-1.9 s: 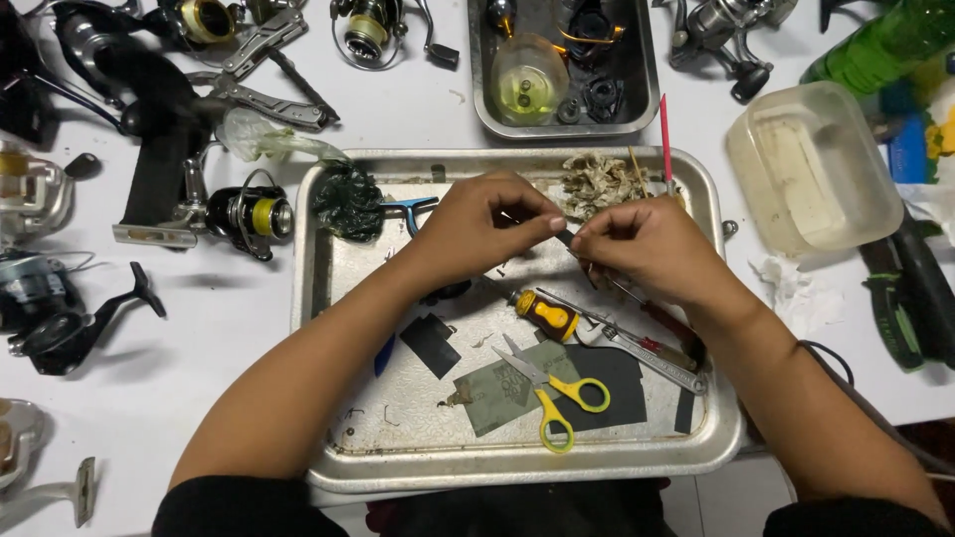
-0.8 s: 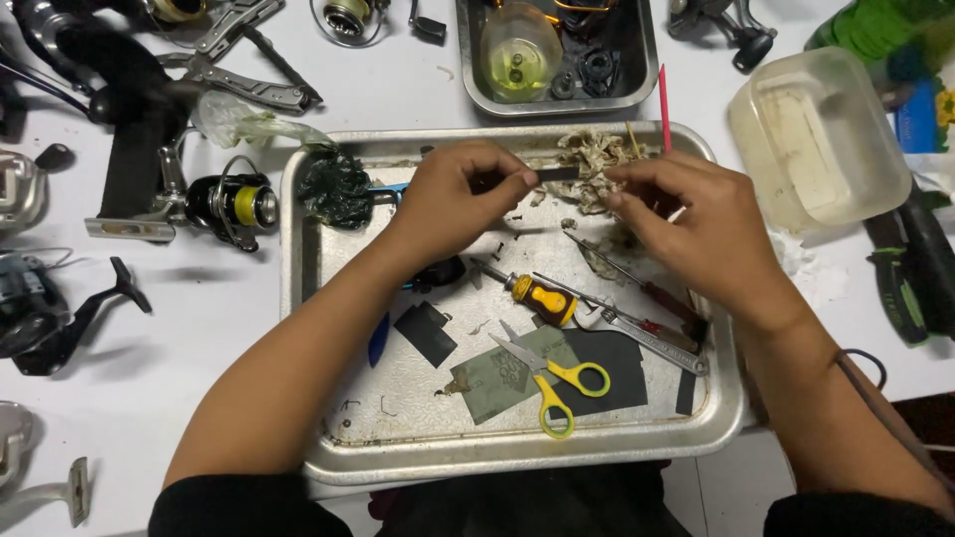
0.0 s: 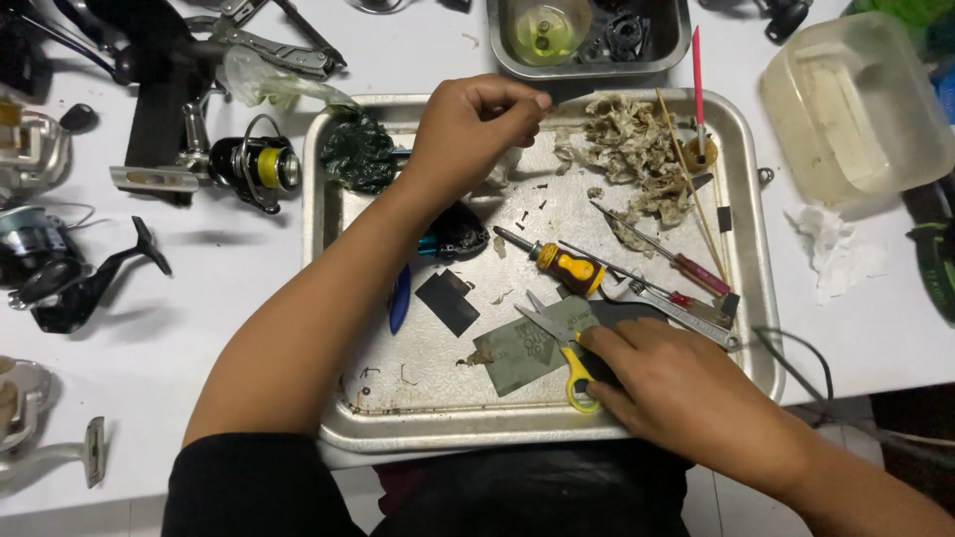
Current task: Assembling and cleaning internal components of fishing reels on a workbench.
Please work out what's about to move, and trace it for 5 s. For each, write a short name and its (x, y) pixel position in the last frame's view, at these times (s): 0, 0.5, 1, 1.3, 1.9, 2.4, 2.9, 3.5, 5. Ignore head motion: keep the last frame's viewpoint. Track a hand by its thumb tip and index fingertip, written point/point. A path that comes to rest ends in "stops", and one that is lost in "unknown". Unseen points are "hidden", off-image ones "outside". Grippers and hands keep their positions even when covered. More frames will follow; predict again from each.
small dark sandpaper strip: (567, 90) (573, 95) (580, 98) (601, 115) (617, 148) (615, 147) (614, 149) (584, 133) (581, 62)
yellow-handled scissors: (570, 348) (580, 352) (655, 253) (628, 232) (616, 226) (615, 229) (613, 229) (632, 222) (559, 347)
left hand: (547, 98)/(550, 114) (549, 105)/(550, 123) (553, 110)/(555, 115) (572, 127)/(577, 140) (586, 158)/(592, 165) (588, 156)/(593, 163) (588, 158)/(593, 165) (577, 138)/(582, 141) (556, 90)/(562, 66)
right hand: (590, 391)/(589, 345) (613, 385)/(590, 335) (629, 311)/(623, 254) (603, 290)/(602, 236) (590, 279)/(588, 235) (592, 269)/(589, 235) (591, 266)/(589, 236) (607, 267)/(610, 227) (602, 53)/(595, 49)

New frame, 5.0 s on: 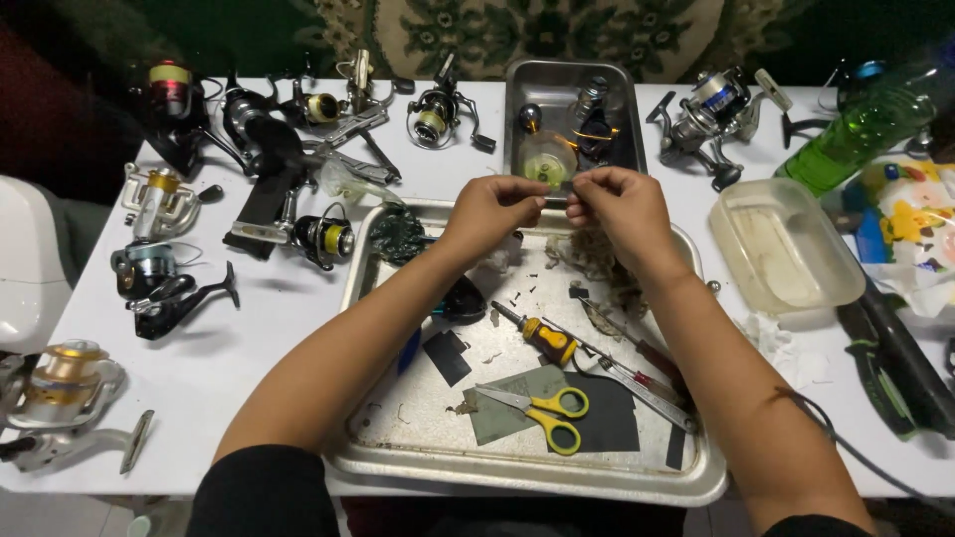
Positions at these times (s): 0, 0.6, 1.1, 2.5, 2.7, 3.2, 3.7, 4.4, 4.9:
small dark sandpaper strip: (561, 188) (546, 206) (544, 212) (543, 216) (547, 222) (546, 214) (545, 215) (545, 217) (534, 197)
left hand: (542, 203)/(548, 189) (528, 227)/(535, 202) (533, 222)/(529, 193) (531, 227)/(532, 185) (540, 228)/(538, 191) (543, 220)/(547, 227) (540, 216)/(546, 222) (533, 211)/(539, 221) (523, 196)/(535, 208)
right hand: (576, 183)/(572, 181) (553, 207)/(558, 201) (548, 214)/(548, 208) (545, 216)/(545, 203) (548, 218)/(548, 216) (547, 216)/(544, 217) (548, 216)/(547, 214) (557, 213)/(554, 206) (543, 224)/(548, 200)

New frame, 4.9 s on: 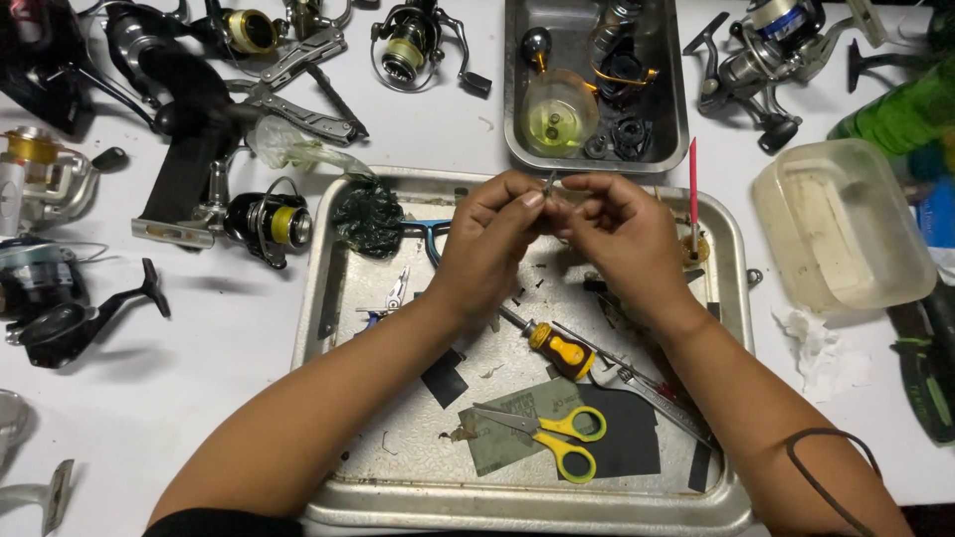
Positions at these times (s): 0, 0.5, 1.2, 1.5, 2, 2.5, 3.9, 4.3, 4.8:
small dark sandpaper strip: (549, 183) (551, 178) (566, 206) (563, 205) (567, 203) (562, 211) stops
left hand: (539, 191)/(555, 207) (536, 190)/(552, 202) (558, 205)/(557, 218) (555, 218)/(557, 226) (557, 206)/(568, 217) (554, 217)/(561, 220) (561, 205)/(562, 190) (556, 206)/(557, 208) (562, 209)/(556, 219)
right hand: (558, 216)/(565, 181) (541, 234)/(582, 153) (577, 207)/(582, 175) (565, 216)/(564, 204) (569, 214)/(569, 206) (562, 222)/(566, 213) (558, 220)/(557, 221) (560, 223)/(557, 228) (570, 225)/(567, 229)

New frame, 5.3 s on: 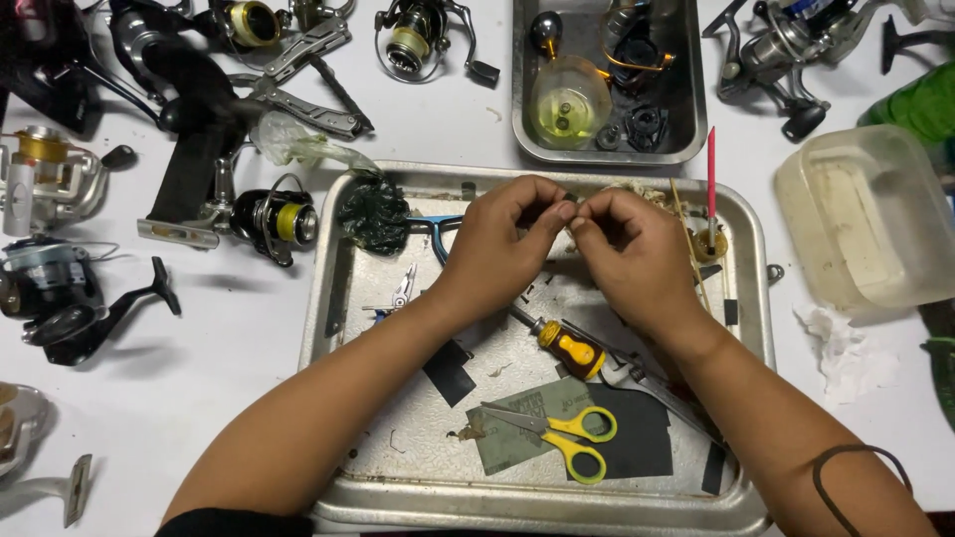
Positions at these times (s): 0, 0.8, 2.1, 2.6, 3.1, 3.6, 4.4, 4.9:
left hand: (569, 205)/(566, 210) (567, 201)/(564, 155) (568, 199)/(566, 156) (571, 207)/(569, 175) (565, 201)/(572, 185) (562, 191)/(573, 171) (566, 193)/(570, 168) (565, 196)/(565, 173)
right hand: (578, 222)/(574, 226) (570, 218)/(561, 230) (572, 213)/(558, 221) (571, 221)/(558, 228) (568, 226)/(556, 228) (566, 225)/(552, 226) (565, 221)/(557, 229) (575, 209)/(563, 215)

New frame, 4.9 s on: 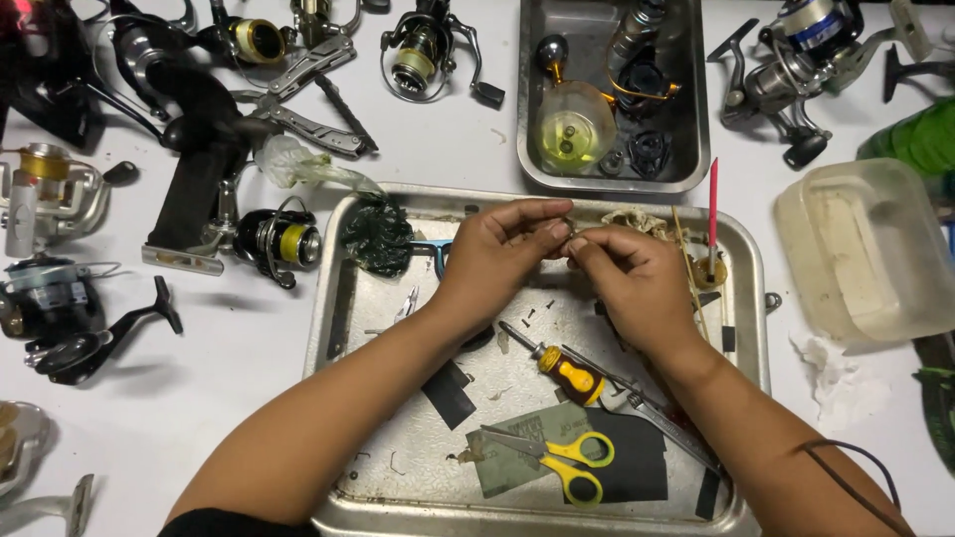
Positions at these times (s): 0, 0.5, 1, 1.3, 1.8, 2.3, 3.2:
left hand: (565, 227)/(566, 203) (557, 226)/(558, 204) (561, 228)/(563, 225) stops
right hand: (575, 240)/(562, 246) (590, 229)/(577, 237) (563, 240)/(556, 252) (566, 250)/(559, 262) (567, 248)/(560, 259) stops

